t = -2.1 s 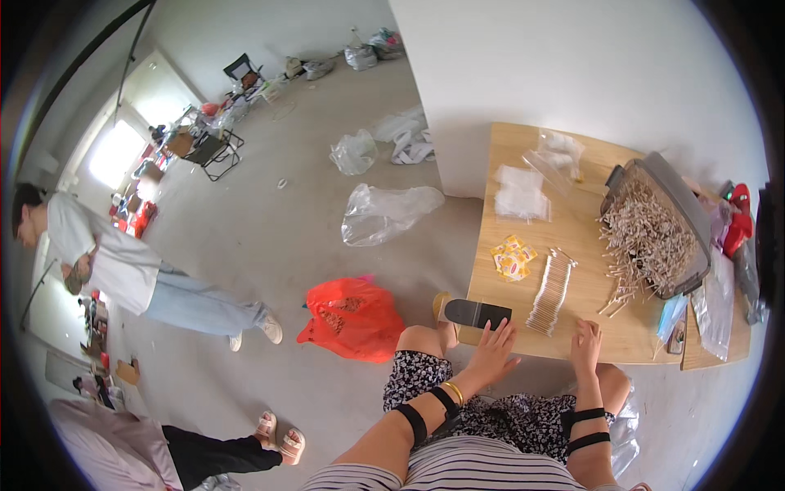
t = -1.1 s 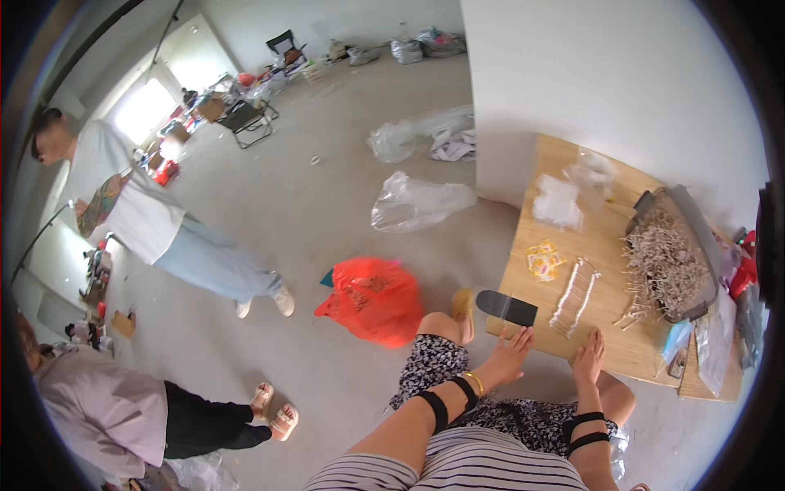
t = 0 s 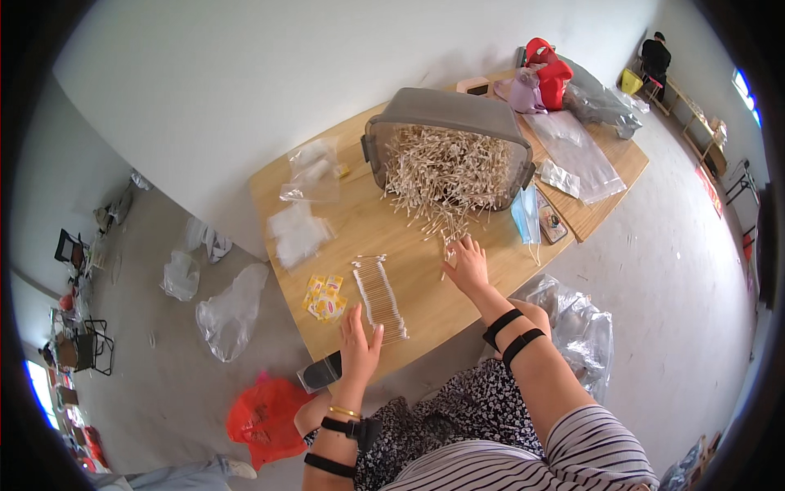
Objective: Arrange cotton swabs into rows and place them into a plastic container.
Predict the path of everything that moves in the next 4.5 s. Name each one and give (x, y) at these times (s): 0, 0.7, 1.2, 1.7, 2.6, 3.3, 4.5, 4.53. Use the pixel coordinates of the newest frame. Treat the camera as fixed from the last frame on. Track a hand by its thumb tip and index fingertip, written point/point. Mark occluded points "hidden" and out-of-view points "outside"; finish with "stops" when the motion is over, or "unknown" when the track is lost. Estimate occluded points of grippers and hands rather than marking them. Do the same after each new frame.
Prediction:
small bunch of cotton swabs: (449, 252) (388, 251) (372, 251) (372, 256) hidden hidden hidden hidden
left hand: (381, 329)/(357, 306) (389, 280)/(365, 261) (393, 283)/(370, 261) (392, 284)/(363, 262) (383, 283)/(352, 263) (377, 273)/(345, 254) (389, 279)/(365, 255) (390, 278)/(366, 255)
right hand: (445, 263)/(450, 250) (397, 252)/(400, 249) (380, 243)/(381, 243) (378, 246)/(377, 245) (376, 260)/(367, 244) (382, 249)/(376, 233) (411, 234)/(413, 231) (406, 234)/(407, 231)

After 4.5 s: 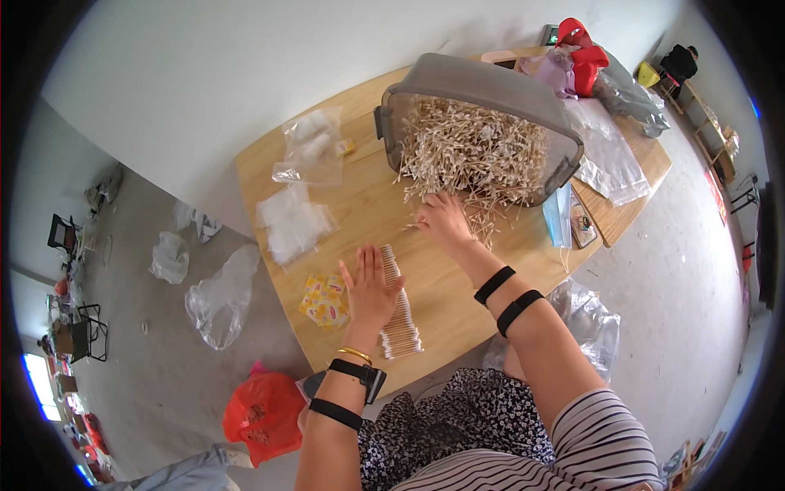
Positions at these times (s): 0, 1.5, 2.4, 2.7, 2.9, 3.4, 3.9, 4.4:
small bunch of cotton swabs: (416, 225) (381, 235) (378, 236) (375, 237) (376, 236) hidden hidden hidden
left hand: (401, 277)/(374, 248) (372, 242)/(375, 232) (383, 254)/(356, 226) (375, 257)/(341, 231) (378, 249)/(345, 223) (375, 243)/(350, 218) (404, 265)/(375, 233) (406, 264)/(376, 227)
right hand: (421, 225)/(423, 222) (394, 243)/(392, 233) (390, 222)/(391, 220) (392, 220)/(388, 218) (396, 216)/(389, 213) (378, 223)/(369, 214) (409, 227)/(403, 212) (409, 227)/(403, 214)

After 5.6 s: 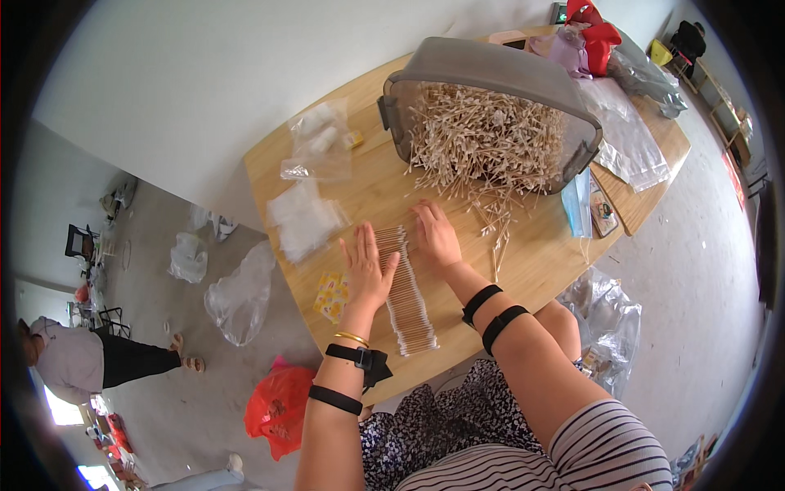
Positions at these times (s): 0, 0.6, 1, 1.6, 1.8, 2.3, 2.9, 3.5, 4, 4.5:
left hand: (399, 254)/(368, 223) (367, 242)/(349, 224) (373, 247)/(354, 224) (416, 263)/(382, 230) (407, 288)/(369, 254) (424, 360)/(386, 336) (425, 338)/(387, 316) (420, 358)/(378, 334) (418, 359)/(379, 335) (294, 355)/(301, 351)
right hand: (419, 221)/(414, 208) (400, 220)/(394, 206) (419, 228)/(410, 213) (440, 269)/(438, 251) (444, 267)/(441, 250) (450, 326)/(443, 312) (418, 338)/(413, 307) (433, 344)/(427, 325) (422, 349)/(417, 326) (437, 331)/(436, 317)

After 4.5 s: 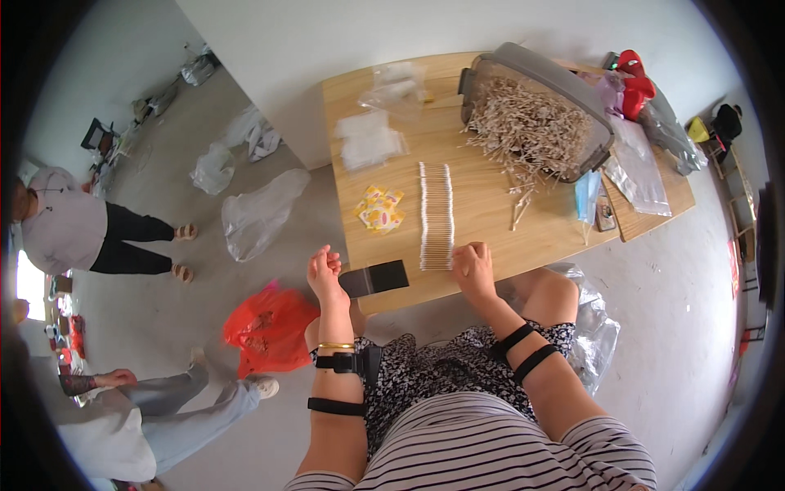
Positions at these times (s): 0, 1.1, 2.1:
left hand: (322, 248)/(329, 248) (414, 266)/(411, 260) (442, 276)/(429, 247)
right hand: (454, 265)/(456, 252) (447, 261)/(445, 252) (445, 259)/(437, 247)

